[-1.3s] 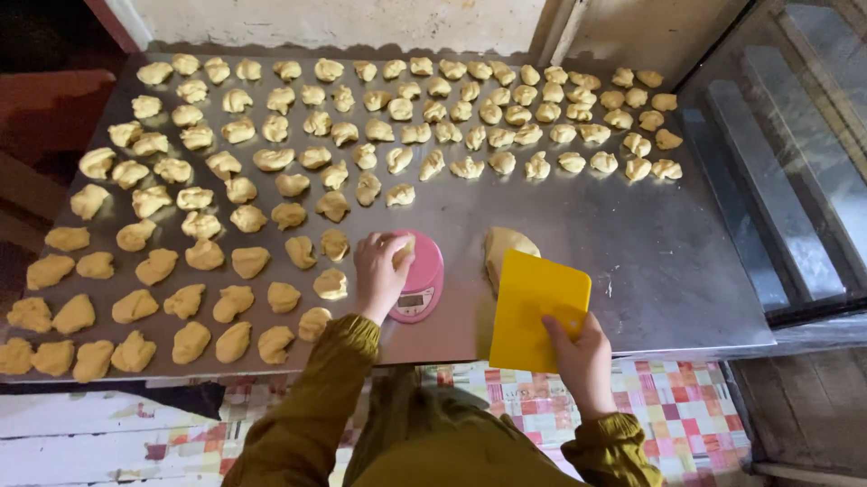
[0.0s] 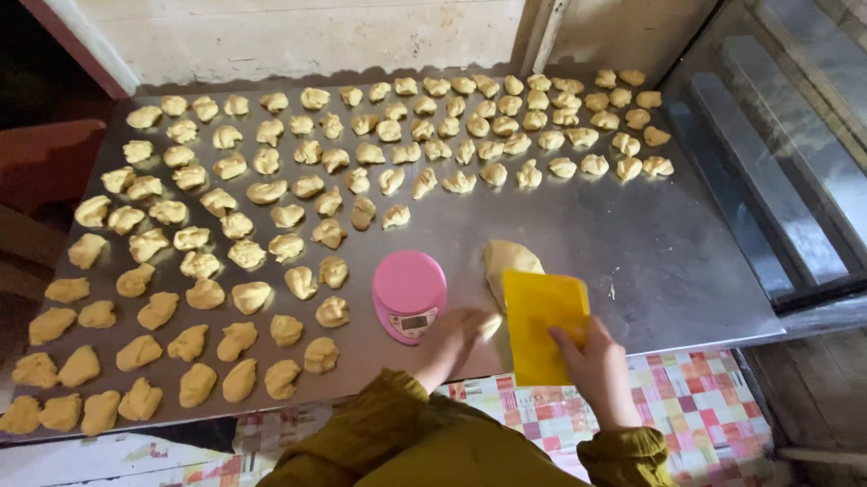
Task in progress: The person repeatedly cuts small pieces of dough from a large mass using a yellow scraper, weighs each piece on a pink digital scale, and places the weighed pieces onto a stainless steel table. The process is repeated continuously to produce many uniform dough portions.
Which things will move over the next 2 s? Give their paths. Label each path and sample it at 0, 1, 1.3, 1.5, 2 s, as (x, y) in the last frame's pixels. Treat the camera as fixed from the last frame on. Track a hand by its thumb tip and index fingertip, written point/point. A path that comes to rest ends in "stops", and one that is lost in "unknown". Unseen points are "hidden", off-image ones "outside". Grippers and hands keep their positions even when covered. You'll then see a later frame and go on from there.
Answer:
yellow dough scraper: (546, 326) (514, 315) (530, 312) (533, 313) (539, 312)
small dough piece: (488, 326) (402, 276) stops
left hand: (493, 308)/(497, 330) (401, 283)/(397, 251) (373, 281)/(369, 256) (377, 282)/(372, 259) (388, 285)/(381, 261)
right hand: (547, 331)/(574, 336) (517, 313)/(537, 312) (540, 315)/(559, 322) (539, 316)/(560, 326) (551, 315)/(569, 321)

